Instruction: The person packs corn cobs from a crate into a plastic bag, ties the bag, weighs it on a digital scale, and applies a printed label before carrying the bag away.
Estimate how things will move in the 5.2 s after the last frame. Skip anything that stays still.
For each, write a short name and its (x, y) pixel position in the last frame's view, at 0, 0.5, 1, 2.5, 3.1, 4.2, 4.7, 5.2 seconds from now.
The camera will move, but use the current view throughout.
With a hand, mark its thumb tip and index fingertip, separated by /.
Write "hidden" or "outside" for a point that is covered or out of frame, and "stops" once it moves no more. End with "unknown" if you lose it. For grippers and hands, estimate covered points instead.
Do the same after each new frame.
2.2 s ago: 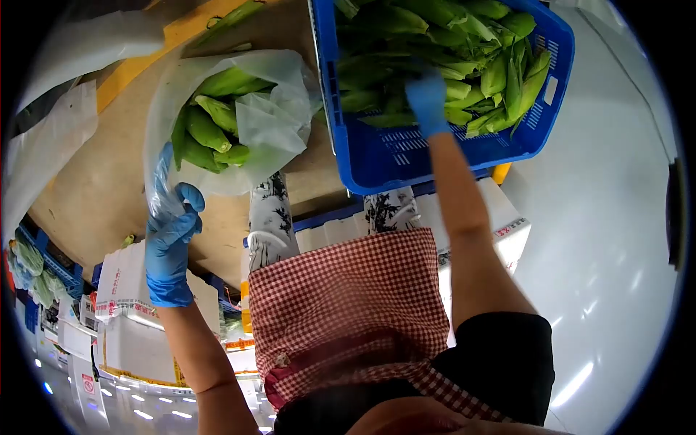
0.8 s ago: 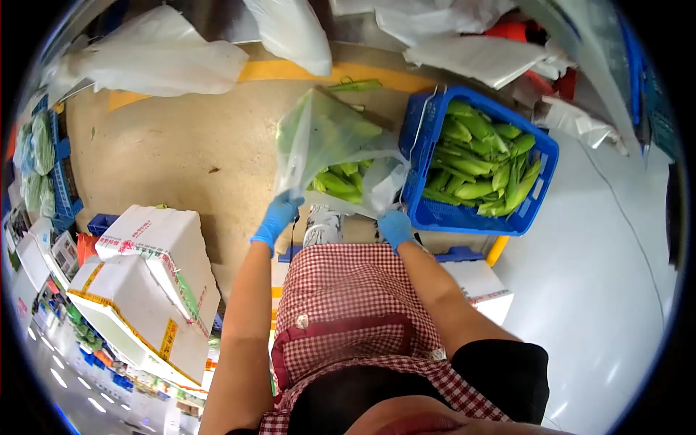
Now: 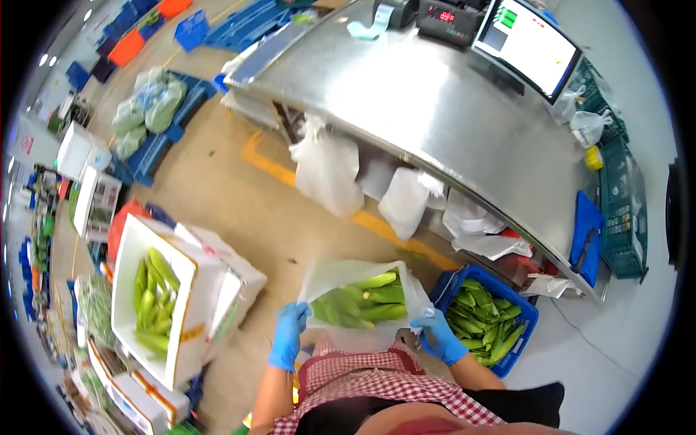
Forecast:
translucent plastic bag of corn: (361, 301) (218, 181) (159, 44) (256, 27) (253, 26) (264, 27) stops
left hand: (302, 308)/(306, 316) (129, 170)/(133, 178) (81, 46)/(88, 42) (214, 10)/(218, 13) (212, 12)/(216, 17) (221, 108)/(222, 113) (423, 45)/(421, 54) (424, 24)/(433, 30)
right hand: (412, 323)/(408, 311) (246, 139)/(245, 134) outside (268, 6)/(274, 7) outside/(275, 1) (467, 18)/(494, 18) (516, 37)/(541, 44) (518, 37)/(544, 46)

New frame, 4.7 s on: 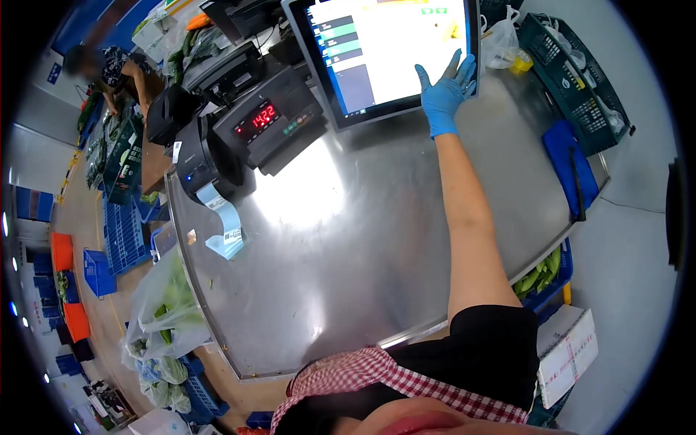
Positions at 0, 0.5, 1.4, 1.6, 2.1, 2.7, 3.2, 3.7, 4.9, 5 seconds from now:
left hand: (319, 209)/(327, 216) (292, 185)/(305, 172) (297, 247)/(304, 245) (295, 271)/(302, 265) (255, 382)/(247, 384) (144, 350)/(140, 344) (137, 358)/(131, 339) (147, 331)/(150, 324) (145, 321)/(143, 305) (150, 317)/(152, 305)
right hand: (415, 69)/(461, 53) (414, 61)/(462, 48) (442, 57)/(475, 57) (437, 70)/(473, 69) (323, 230)/(327, 209) (148, 323)/(149, 315) (145, 346)/(143, 340) (143, 330)/(147, 327) (133, 322)/(133, 321) (135, 319)/(136, 317)

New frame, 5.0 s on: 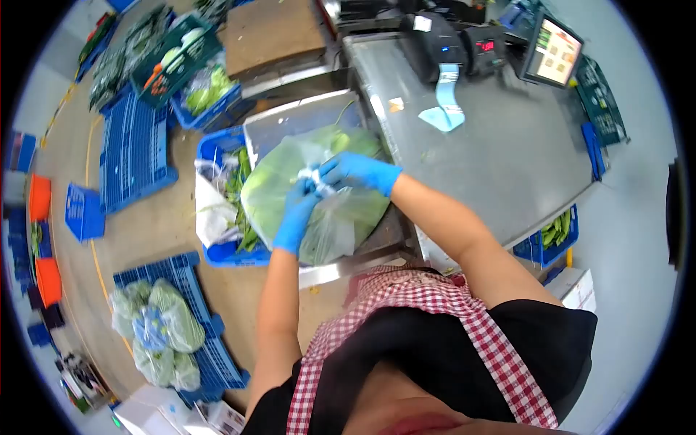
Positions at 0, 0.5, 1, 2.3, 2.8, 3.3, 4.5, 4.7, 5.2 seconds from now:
translucent plastic bag of corn: (315, 194) (320, 197) (325, 193) (325, 193) (314, 203) (306, 205) (204, 343) (204, 359) (200, 392)
small printed label: (448, 75) (448, 75) (448, 75) (434, 63) hidden hidden hidden hidden hidden
left hand: (321, 193)/(321, 177) (319, 241)/(321, 247) (297, 198)/(288, 187) (454, 112)/(446, 104) (367, 324)/(358, 320) (291, 407)/(289, 404) (258, 419)/(260, 417) outside outside
right hand: (325, 182)/(315, 184) (356, 185)/(359, 184) (428, 136)/(423, 127) (439, 59)/(436, 55) (347, 176)/(335, 162) (325, 198)/(324, 181) (203, 363)/(199, 360) (190, 371)/(192, 367) (194, 400)/(192, 397)

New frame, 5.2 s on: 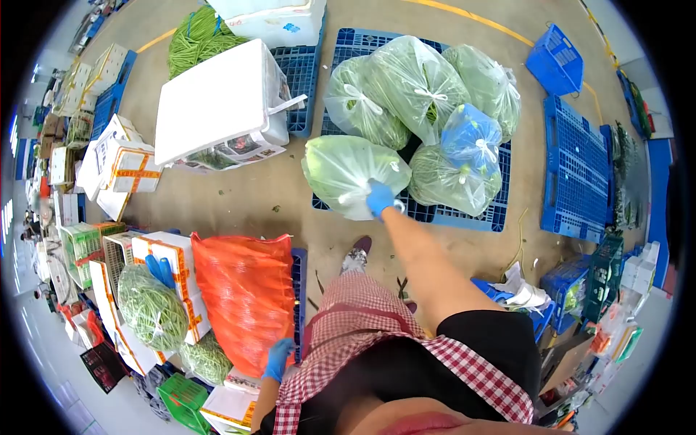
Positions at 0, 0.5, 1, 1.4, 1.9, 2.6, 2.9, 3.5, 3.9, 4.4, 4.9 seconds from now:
left hand: (291, 339)/(295, 338) (305, 310)/(303, 313) (431, 381)/(429, 375) outside outside outside outside outside outside outside outside
right hand: (369, 192)/(369, 181) (451, 337)/(450, 337) outside outside outside outside outside outside outside outside outside

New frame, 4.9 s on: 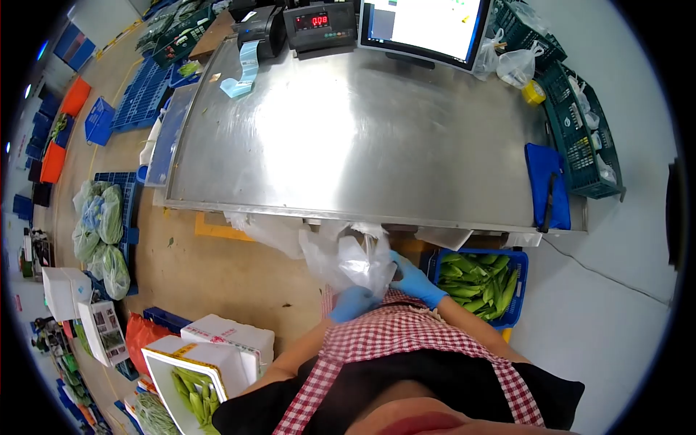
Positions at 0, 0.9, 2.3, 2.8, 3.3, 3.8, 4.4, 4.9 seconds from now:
empty clear plastic bag: (348, 259) (298, 347) (240, 414) (208, 385) (169, 337) (157, 325) (184, 347) (208, 334)
left hand: (376, 301)/(368, 303) (270, 388)/(268, 384) (229, 375)/(237, 404) (216, 384)/(210, 377) (193, 392)/(188, 378) (182, 353)/(154, 357) (210, 378)/(209, 378) (223, 376)/(223, 368)
right hand: (387, 280)/(386, 252) (299, 376)/(298, 369) (215, 404)/(222, 404) (196, 358)/(178, 352) (160, 280)/(144, 256) (175, 345)/(166, 344) (158, 326)/(150, 323) (197, 301)/(198, 300)

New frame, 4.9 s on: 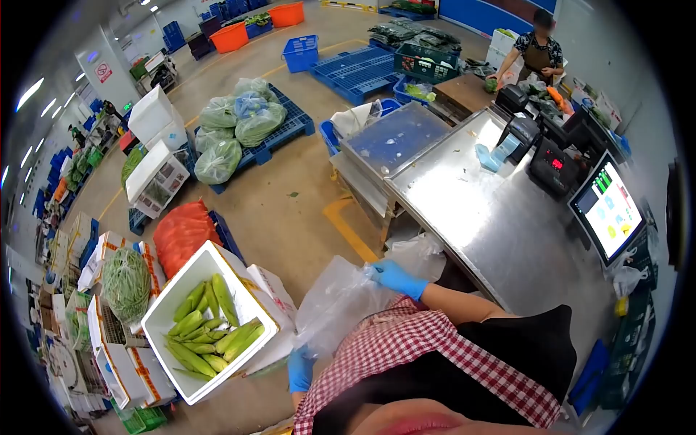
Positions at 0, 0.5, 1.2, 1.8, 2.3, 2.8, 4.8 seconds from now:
empty clear plastic bag: (339, 304) (336, 290) (281, 176) (248, 103) (257, 72) (272, 48) (256, 28)
left hand: (303, 345)/(306, 338) (307, 326)/(315, 322) (246, 209)/(251, 206) (223, 102)/(230, 103) (257, 67)/(261, 71) (275, 49)/(278, 51) (255, 27)/(256, 28)
right hand: (369, 276)/(366, 274) (366, 259)/(367, 268) (311, 149)/(308, 148) (282, 102)/(287, 99) (349, 121)/(353, 124) (310, 48)/(311, 50) (292, 30)/(293, 32)

